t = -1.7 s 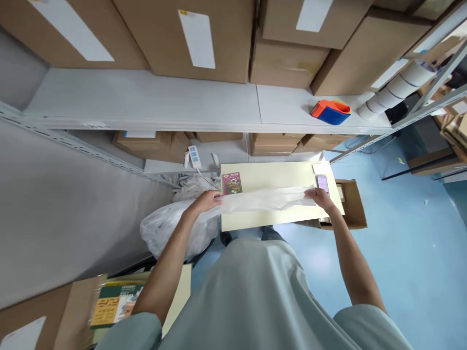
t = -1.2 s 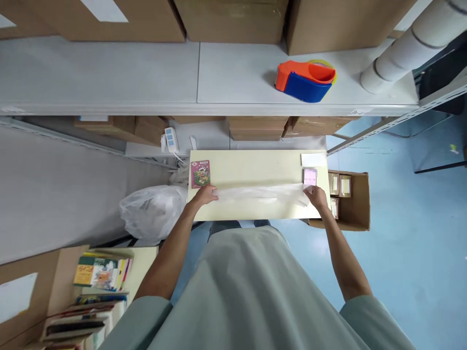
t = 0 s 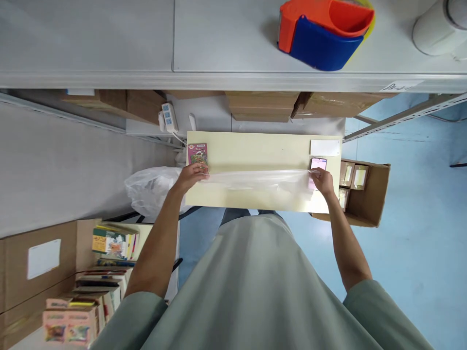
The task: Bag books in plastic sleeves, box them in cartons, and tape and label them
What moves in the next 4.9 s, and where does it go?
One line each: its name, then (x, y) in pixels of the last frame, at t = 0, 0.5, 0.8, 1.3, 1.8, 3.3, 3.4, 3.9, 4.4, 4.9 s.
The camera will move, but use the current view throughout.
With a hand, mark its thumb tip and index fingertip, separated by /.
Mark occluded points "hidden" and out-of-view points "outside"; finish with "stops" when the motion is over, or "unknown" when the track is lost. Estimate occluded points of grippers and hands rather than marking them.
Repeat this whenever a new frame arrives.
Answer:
translucent white plastic sleeve: (258, 182) (248, 181) (242, 167) (235, 165) (232, 168) (236, 172) stops
small pink book: (198, 156) (198, 156) (198, 156) (198, 156) (198, 156) (198, 156) (198, 156) (198, 156) (192, 157) (212, 159)
left hand: (212, 177)/(207, 168) (205, 175)/(197, 173) (201, 158)/(196, 161) (198, 155)/(195, 161) (205, 157)/(197, 148) (222, 184)/(202, 169) (219, 182)/(202, 168) (192, 159)/(188, 150) (188, 145)/(183, 146) (203, 152)/(198, 155)
right hand: (310, 173)/(308, 171) (304, 171)/(306, 172) (300, 165)/(308, 161) (248, 182)/(248, 178) (257, 185)/(263, 177) (268, 183)/(278, 170) (267, 183)/(277, 169) (202, 184)/(206, 168) (198, 184)/(202, 169) (225, 175)/(237, 160)

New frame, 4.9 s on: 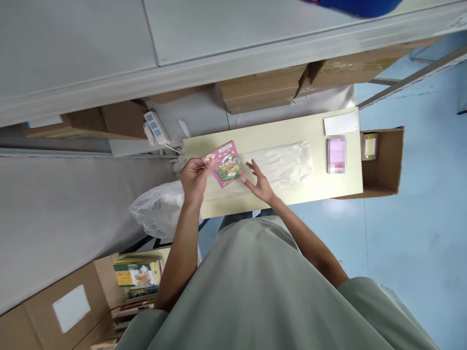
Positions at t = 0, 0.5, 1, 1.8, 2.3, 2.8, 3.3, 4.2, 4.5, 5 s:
translucent white plastic sleeve: (263, 170) (263, 170) (263, 170) (252, 173) (244, 168) (244, 166) (243, 167) (230, 170) (231, 172) (242, 170)
small pink book: (226, 164) (286, 171) (279, 167) (277, 167) (279, 161) (278, 161) (277, 163) (255, 169) (256, 170) (266, 168)
left hand: (213, 159)/(208, 163) (280, 163)/(273, 163) (271, 160)/(265, 158) (269, 163)/(265, 161) (275, 170)/(267, 162) (292, 174)/(278, 169) (285, 177)/(279, 171) (256, 180)/(263, 191) (254, 182)/(257, 193) (257, 179)/(256, 171)
right hand: (242, 178)/(248, 159) (291, 178)/(291, 180) (296, 174)/(295, 172) (292, 179)/(291, 179) (276, 184)/(273, 181) (281, 161)/(274, 161) (288, 163)/(278, 162) (259, 149)/(260, 150) (262, 150)/(262, 146) (274, 173)/(276, 167)

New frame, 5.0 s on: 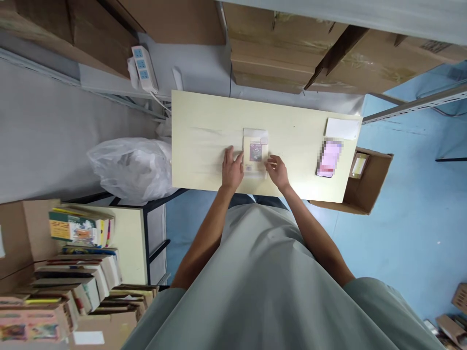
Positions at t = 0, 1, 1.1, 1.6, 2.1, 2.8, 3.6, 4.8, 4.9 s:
translucent white plastic sleeve: (229, 146) (236, 150) (237, 151) (253, 152) (237, 155) (236, 161) (200, 138) (190, 129) (190, 129)
small pink book: (255, 153) (242, 153) (242, 154) (256, 151) (239, 155) (236, 161) (200, 137) (190, 127) (190, 127)
left hand: (243, 161)/(244, 153) (232, 169)/(233, 155) (233, 169)/(233, 154) (248, 169)/(247, 152) (232, 170)/(233, 162) (230, 178)/(229, 169) (191, 156)/(194, 144) (122, 264)/(128, 254) (118, 290)/(125, 278)
right hand: (263, 160)/(266, 156) (235, 168)/(229, 161) (237, 168)/(231, 162) (270, 160)/(270, 158) (248, 173)/(245, 167) (249, 170)/(246, 165) (216, 150)/(217, 147) (123, 260)/(140, 245) (116, 284)/(134, 267)

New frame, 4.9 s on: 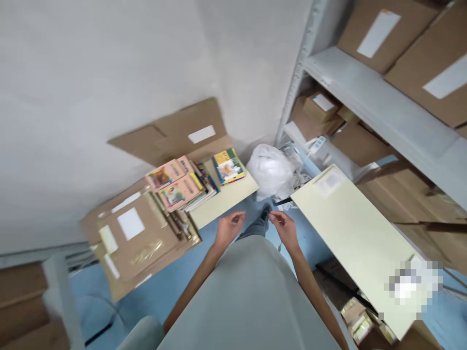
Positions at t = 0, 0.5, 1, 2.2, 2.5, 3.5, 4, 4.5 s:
brown carton with white labels: (136, 231) (136, 231) (130, 233) (240, 278) (322, 294) (402, 246) (419, 230) (397, 239)
left hand: (242, 217)/(246, 215) (159, 258)/(156, 241) (156, 258)/(159, 237) (209, 266)/(217, 237) (313, 276)/(300, 244) (398, 227)/(381, 217) (404, 194)/(397, 207) (394, 218)/(377, 210)
right hand: (270, 215)/(269, 215) (208, 250)/(212, 247) (163, 286)/(174, 277) (289, 311)/(286, 282) (362, 333)/(352, 307) (426, 284)/(422, 277) unknown

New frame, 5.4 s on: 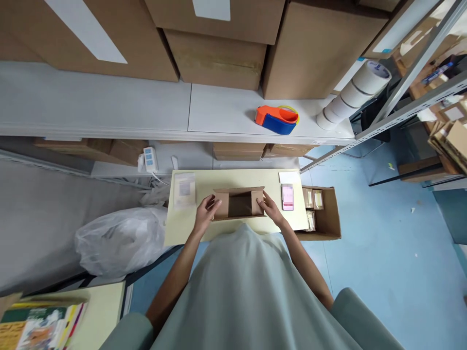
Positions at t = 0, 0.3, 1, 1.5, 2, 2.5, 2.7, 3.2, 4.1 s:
orange and blue tape dispenser: (277, 120) (277, 120) (277, 120) (277, 120) (277, 120) (277, 120) (277, 120) (277, 120) (257, 160)
left hand: (221, 200)/(215, 196) (216, 219)/(213, 202) (227, 209)/(217, 192) (229, 205)/(225, 197) (230, 203)/(227, 199) (229, 202)/(226, 198) (229, 203)/(227, 199) (229, 169)/(236, 161) (205, 185)/(203, 167)
right hand: (259, 198)/(259, 188) (263, 210)/(262, 196) (260, 205)/(262, 189) (263, 202)/(259, 197) (263, 201)/(262, 199) (264, 201)/(262, 197) (264, 201)/(263, 197) (275, 153)/(279, 142) (250, 174)/(261, 159)

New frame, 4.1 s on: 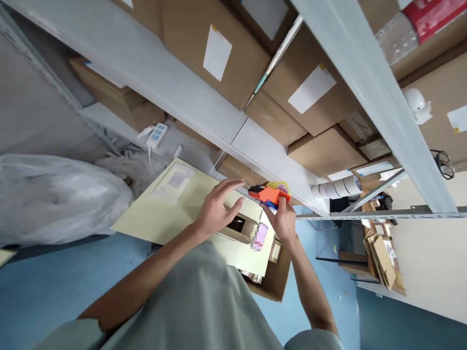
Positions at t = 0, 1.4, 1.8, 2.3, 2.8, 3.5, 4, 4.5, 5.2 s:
brown carton with white labels: (239, 227) (221, 219) (224, 220) (231, 222) (227, 222) (232, 227) stops
orange and blue tape dispenser: (270, 195) (252, 230) (241, 223) (240, 223) (240, 224) (241, 230) (260, 237) (255, 235) (278, 240)
left hand: (243, 196)/(247, 183) (200, 210)/(200, 213) (209, 210)/(206, 216) (215, 216)/(215, 214) (224, 231)/(229, 208) (219, 226)/(226, 219) (218, 231)/(224, 219) (230, 240)/(236, 213) (227, 240)/(236, 212)
right hand: (262, 203)/(273, 196) (242, 232)/(260, 241) (231, 222)/(251, 234) (231, 222)/(251, 234) (231, 224)/(251, 235) (233, 229)/(252, 237) (251, 235)/(265, 242) (250, 234)/(254, 231) (270, 241)/(275, 243)

